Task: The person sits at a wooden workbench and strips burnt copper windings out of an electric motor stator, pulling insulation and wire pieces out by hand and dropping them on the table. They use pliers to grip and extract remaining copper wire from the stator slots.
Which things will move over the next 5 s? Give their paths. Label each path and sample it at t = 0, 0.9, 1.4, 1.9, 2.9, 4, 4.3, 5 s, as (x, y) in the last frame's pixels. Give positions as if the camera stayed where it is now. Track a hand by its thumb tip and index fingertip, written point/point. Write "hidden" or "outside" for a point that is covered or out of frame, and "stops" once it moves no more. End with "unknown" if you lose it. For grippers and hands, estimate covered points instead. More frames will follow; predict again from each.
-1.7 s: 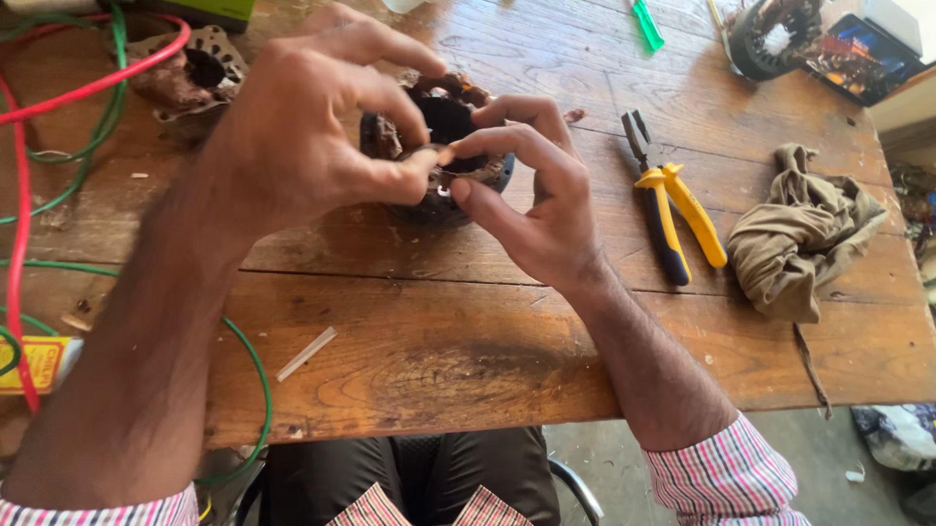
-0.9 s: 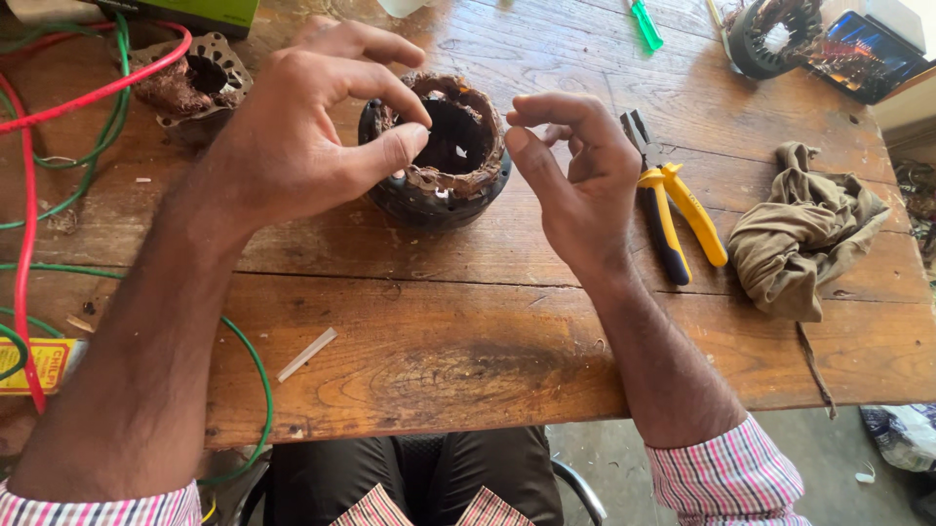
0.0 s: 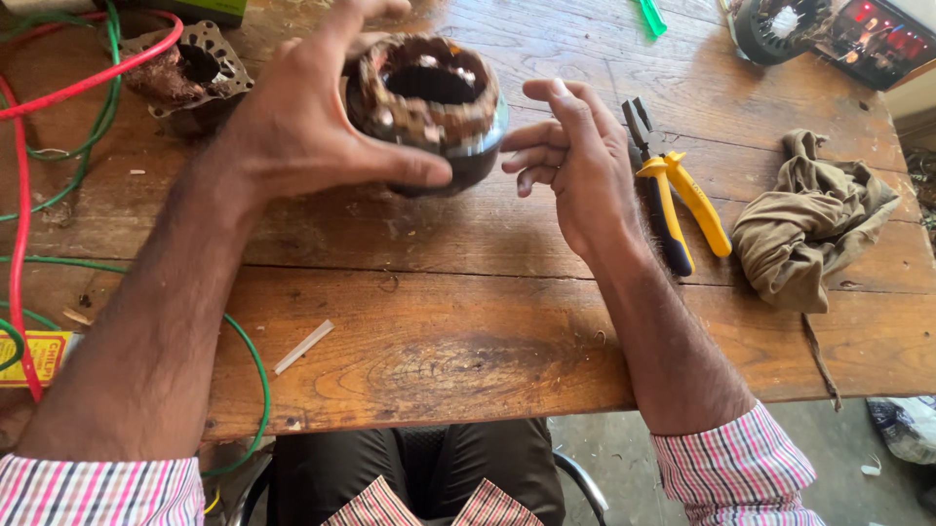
round black motor stator: (427, 114) (421, 68) (468, 125) (456, 138) (456, 141) (473, 138) (495, 143) (474, 145)
left hand: (438, 192)/(412, 5) (439, 91)/outside (472, 217)/(450, 55) (454, 182)/(410, 61) (450, 190)/(444, 116) (377, 108)/(386, 77) (445, 107)/(440, 83) (459, 196)/(432, 168)
right hand: (563, 89)/(528, 89) (525, 152)/(528, 143) (588, 91)/(595, 64) (540, 132)/(535, 103) (484, 178)/(485, 161) (460, 180)/(484, 164) (475, 191)/(511, 118) (590, 102)/(592, 81)

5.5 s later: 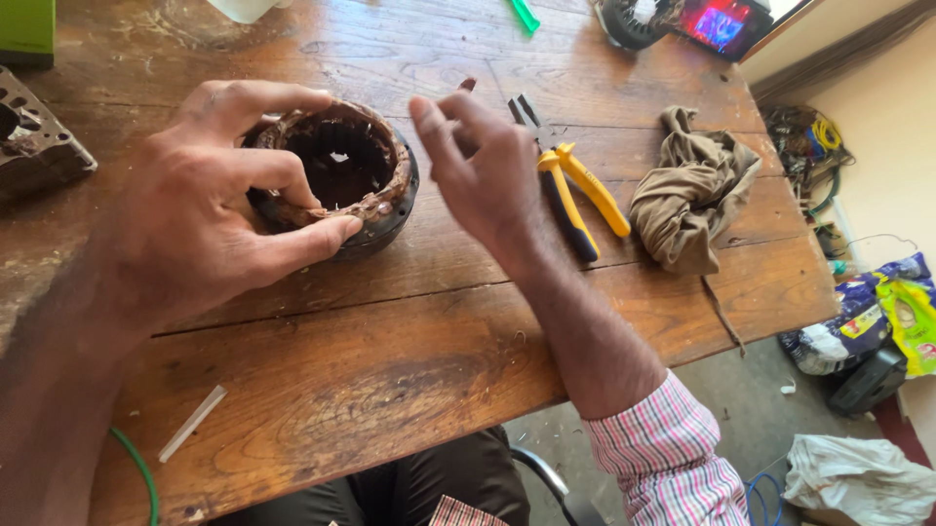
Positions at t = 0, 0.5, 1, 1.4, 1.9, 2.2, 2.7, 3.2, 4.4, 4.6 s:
dark burnt insulation scrap: hidden hidden hidden hidden hidden hidden hidden hidden (350, 157) (424, 105)
left hand: (341, 239)/(301, 223) (319, 280)/(278, 76) (357, 200)/(250, 57) (296, 181)/(273, 151) (321, 223)/(303, 168) (321, 225)/(308, 173) (301, 222)/(308, 166) (255, 175)/(252, 142) (335, 156)/(327, 145) (279, 113)/(279, 117)
right hand: (424, 103)/(423, 120) (396, 128)/(400, 109) (457, 87)/(417, 76) (391, 148)/(404, 118) (344, 211)/(338, 194) (337, 205)/(337, 187) (339, 197)/(339, 181) (342, 204)/(344, 192) (344, 207)/(361, 151) (400, 134)/(421, 117)

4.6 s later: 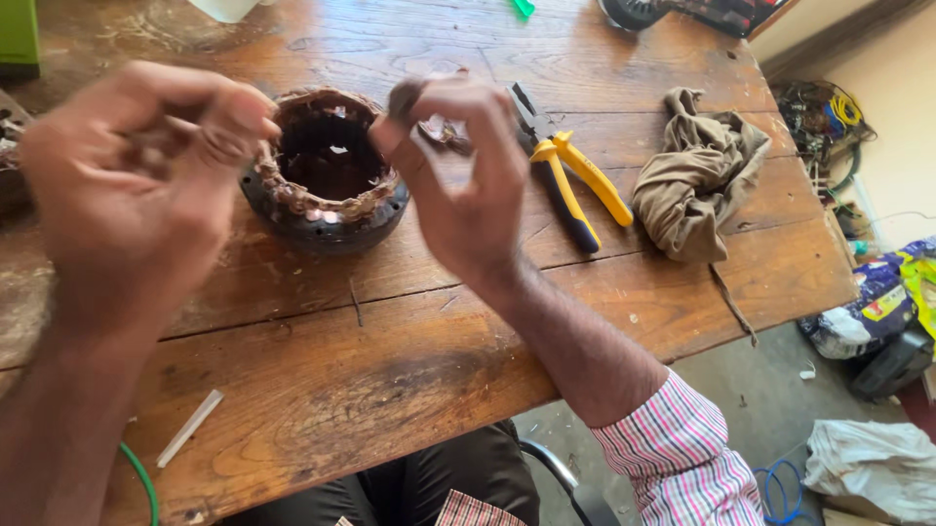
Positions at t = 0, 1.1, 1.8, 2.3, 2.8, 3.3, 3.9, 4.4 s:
yellowish insulation strip: hidden (338, 204) (344, 191) (340, 192) (338, 181) (334, 178) (332, 177) (296, 182)
dark burnt insulation scrap: (405, 99) (414, 126) stops
left hand: (250, 114)/(252, 118) (337, 229)/(287, 185) (327, 192)/(281, 181) (320, 188)/(289, 178) (331, 192)/(294, 175) (327, 193)/(291, 173) (325, 189)/(292, 173) (312, 246)/(312, 188)
right hand: (380, 131)/(401, 112) (418, 105)/(418, 102) (380, 200)/(381, 164) (335, 205)/(342, 172) (330, 206)/(343, 188) (329, 214)/(341, 191) (334, 206)/(337, 184) (330, 199)/(336, 177)

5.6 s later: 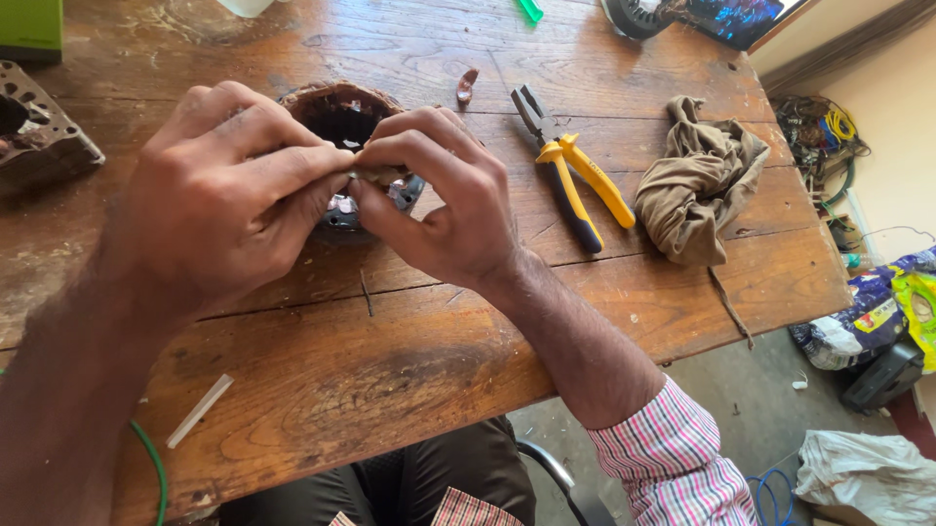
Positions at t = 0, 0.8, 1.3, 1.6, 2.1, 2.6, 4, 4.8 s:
yellowish insulation strip: (366, 172) (361, 163) (357, 162) (351, 161) (340, 180) (325, 164) (345, 132) (351, 168)
left hand: (333, 188)/(340, 157) (348, 176)/(332, 150) (351, 176)/(328, 138) (356, 186)/(325, 133) (346, 204)/(324, 152) (347, 199)/(324, 152) (331, 198)/(317, 107) (309, 193)/(298, 167)
right hand: (361, 183)/(366, 158) (363, 163)/(373, 152) (363, 167)/(366, 114) (364, 183)/(362, 136) (353, 200)/(345, 157) (370, 179)/(336, 154) (407, 113)/(392, 123) (418, 169)/(417, 159)

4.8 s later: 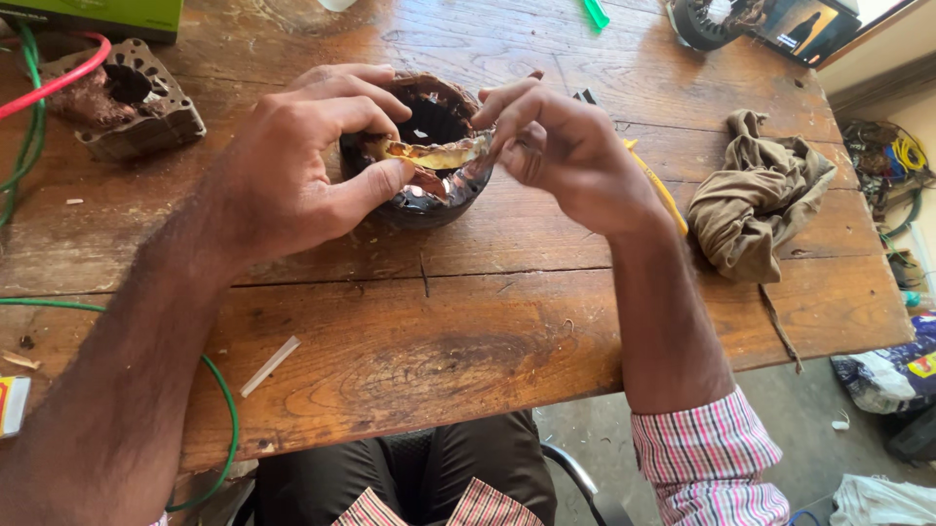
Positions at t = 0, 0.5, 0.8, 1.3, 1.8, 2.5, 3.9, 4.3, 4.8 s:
round black motor stator: (417, 150) (406, 150) (407, 149) (406, 154) (416, 153) (424, 153) (419, 170) stops
yellow-handled pliers: (626, 155) (626, 155) (626, 155) (626, 155) (626, 155) (626, 155) (586, 275) (541, 215) (511, 203)
yellowish insulation strip: (436, 152) (432, 144) (431, 136) (418, 136) (422, 147) (431, 167) (419, 161) stops
left hand: (397, 172)/(389, 148) (396, 168)/(381, 143) (396, 160)/(386, 122) (406, 174)/(400, 109) (464, 181)/(467, 160) (461, 180)/(449, 164) (453, 167)/(443, 153) (459, 172)/(446, 157) (459, 177)/(454, 158)
right hand: (497, 157)/(496, 148) (496, 141)/(498, 139) (492, 135)/(492, 134) (479, 145)/(485, 141) (516, 129)/(530, 99) (521, 117)/(509, 109) (574, 321)/(576, 299) (547, 265)/(570, 222) (515, 246)/(544, 222)

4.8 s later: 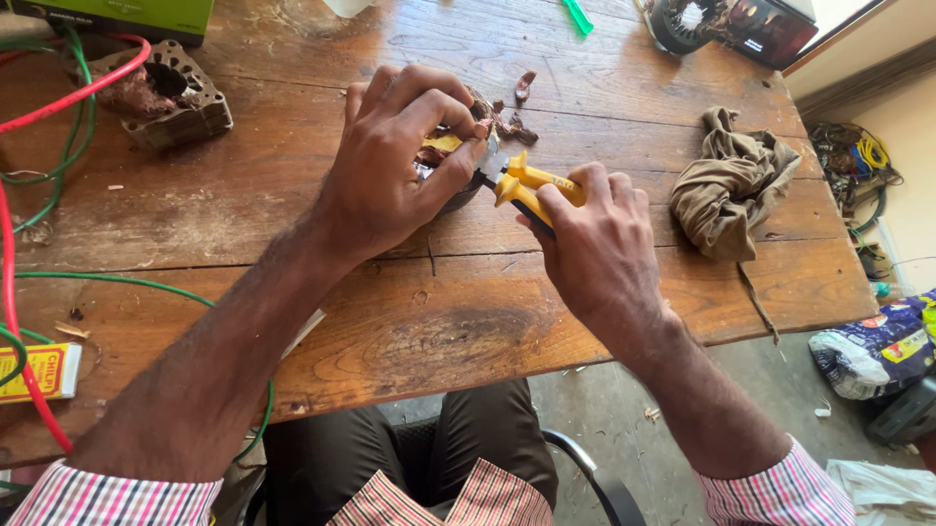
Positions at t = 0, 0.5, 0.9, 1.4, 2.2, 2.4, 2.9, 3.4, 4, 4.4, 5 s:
round black motor stator: (436, 146) (436, 146) (445, 142) (456, 136) (449, 134) (448, 137) (451, 139) (441, 139) stops
yellow-handled pliers: (516, 181) (573, 225) (615, 223) stops
yellowish insulation strip: (443, 142) (436, 130) (450, 156) (452, 155) (454, 153) (452, 156) (457, 152) (448, 150) (450, 129) (463, 103) (455, 102)
curved copper winding piece: hidden (481, 111) (486, 135) (498, 148) (579, 119) stops
left hand: (475, 153)/(469, 138) (473, 135)/(459, 125) (487, 152)/(474, 143) (516, 175)/(501, 152) (473, 140)/(474, 112) (467, 143)/(471, 116) (458, 132)/(455, 107) (408, 109)/(391, 78) (430, 153)/(424, 112) (428, 151)/(432, 79) (415, 122)/(422, 89)
right hand: (520, 220)/(545, 199) (564, 275)/(563, 248) (608, 262)/(629, 234) (517, 199)/(528, 156) (604, 190)/(590, 183) (622, 163)/(609, 161) (870, 245)/(823, 212) (533, 137)/(543, 105) (478, 134)/(482, 106) (510, 96)/(504, 81) (504, 97)/(490, 81)

